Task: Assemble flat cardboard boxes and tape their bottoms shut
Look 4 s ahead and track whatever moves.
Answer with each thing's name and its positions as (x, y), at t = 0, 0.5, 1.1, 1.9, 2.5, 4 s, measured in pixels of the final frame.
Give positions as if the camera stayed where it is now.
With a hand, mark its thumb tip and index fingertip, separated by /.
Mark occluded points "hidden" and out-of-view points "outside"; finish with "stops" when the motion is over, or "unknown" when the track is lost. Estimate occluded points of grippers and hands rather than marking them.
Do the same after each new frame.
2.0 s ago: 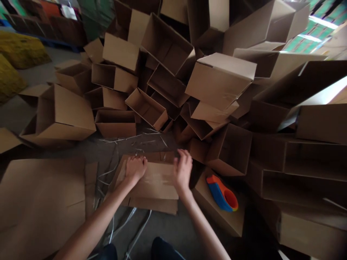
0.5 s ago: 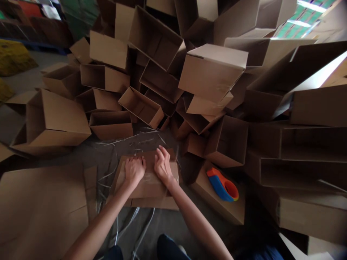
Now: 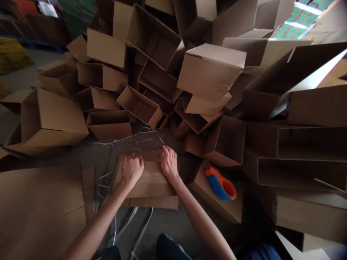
left hand: (141, 158)/(138, 162) (156, 159)/(158, 155) (148, 154)/(151, 146) (125, 157)/(122, 148) (124, 174)/(127, 158) (128, 174)/(126, 163)
right hand: (165, 156)/(161, 147) (163, 156)/(161, 156) (161, 155)/(161, 157) (160, 155)/(161, 158) stops

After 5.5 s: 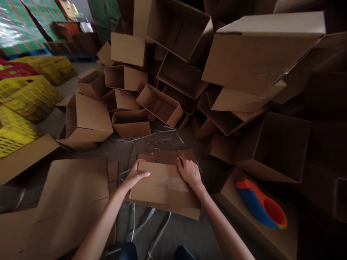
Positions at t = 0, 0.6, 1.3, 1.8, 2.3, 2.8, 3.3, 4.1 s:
left hand: (149, 174)/(144, 162) (140, 174)/(144, 161) (141, 174)/(144, 162) (137, 177)/(144, 160) (138, 178)/(144, 161) (139, 178)/(145, 163) (142, 178)/(144, 162) (142, 178)/(144, 163)
right hand: (179, 159)/(179, 161) (179, 159)/(179, 162) (179, 159)/(179, 162) (179, 159)/(179, 161) (179, 159)/(179, 162) (179, 159)/(179, 161) (179, 159)/(179, 162) (163, 176)/(168, 161)

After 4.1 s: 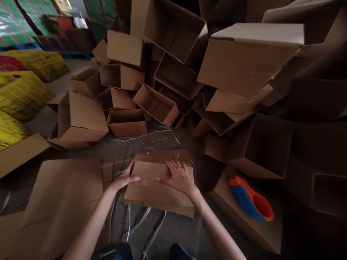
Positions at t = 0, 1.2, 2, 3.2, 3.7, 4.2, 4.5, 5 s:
left hand: (138, 177)/(140, 162) (139, 176)/(140, 162) (139, 177)/(140, 163) (139, 178)/(141, 163) (139, 177)/(140, 162) (140, 173)/(139, 159) (147, 172)/(142, 164) (142, 172)/(142, 165)
right hand: (159, 174)/(164, 160) (164, 177)/(163, 164) (163, 177)/(163, 165) (155, 181)/(164, 163) (161, 174)/(172, 154) (183, 183)/(186, 172) (189, 178)/(185, 171) (192, 179)/(185, 174)

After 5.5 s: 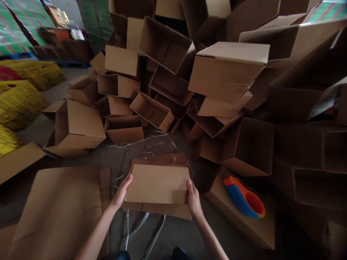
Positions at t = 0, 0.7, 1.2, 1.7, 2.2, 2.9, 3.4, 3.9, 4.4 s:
left hand: (132, 174)/(136, 172) (131, 174)/(137, 173) (132, 173)/(137, 174) (133, 175)/(135, 176) (142, 182)/(139, 180) (135, 182)/(136, 183) (133, 179)/(134, 184) (132, 179)/(133, 184) unknown
right hand: (189, 180)/(183, 175) (189, 181)/(183, 175) (189, 182)/(183, 176) (187, 183)/(182, 176) (181, 182)/(180, 177) (188, 185)/(182, 179) (190, 184)/(181, 181) (189, 184)/(182, 181) (187, 185)/(181, 181)

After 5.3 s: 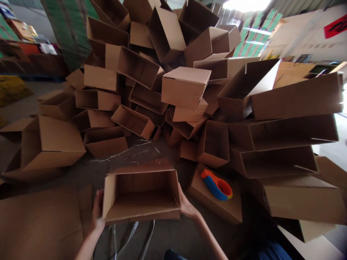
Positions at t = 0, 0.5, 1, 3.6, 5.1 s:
taped brown cardboard box: (142, 194) (143, 192) (176, 156) (229, 128) (229, 128)
untaped folding cardboard box: (146, 217) (146, 217) (146, 217) hidden (141, 187)
right hand: (169, 210)/(169, 180) (169, 197)/(171, 207) (207, 180)/(194, 184) unknown

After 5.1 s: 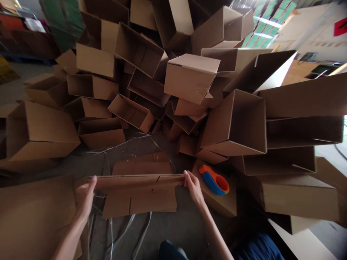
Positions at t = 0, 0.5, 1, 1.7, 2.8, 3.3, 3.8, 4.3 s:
untaped folding cardboard box: (140, 183) (139, 186) (137, 185) (136, 185) (138, 179) (133, 182) (134, 178) (147, 179)
right hand: (186, 171)/(186, 183) (180, 178)/(173, 177) unknown

